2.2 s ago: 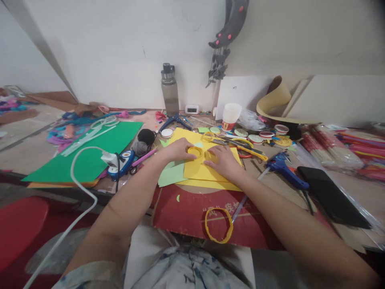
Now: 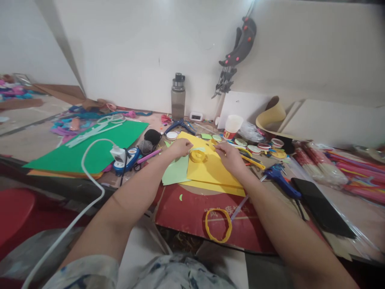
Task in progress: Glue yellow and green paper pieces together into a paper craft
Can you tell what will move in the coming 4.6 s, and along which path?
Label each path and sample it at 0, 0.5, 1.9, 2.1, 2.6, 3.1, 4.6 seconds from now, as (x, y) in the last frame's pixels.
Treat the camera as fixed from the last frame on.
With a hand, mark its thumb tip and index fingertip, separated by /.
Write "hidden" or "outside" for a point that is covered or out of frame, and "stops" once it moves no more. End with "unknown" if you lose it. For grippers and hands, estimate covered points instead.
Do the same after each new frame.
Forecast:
left hand: (191, 146)/(190, 150) (192, 143)/(191, 146) (197, 162)/(199, 148) (198, 162)/(199, 147) (208, 142)/(205, 145) (210, 146)/(206, 148) (209, 143)/(208, 145)
right hand: (216, 150)/(212, 151) (220, 150)/(212, 152) (216, 155)/(213, 151) (216, 156)/(214, 155) (212, 150)/(209, 151) (206, 155)/(207, 141) (206, 153)/(211, 140)

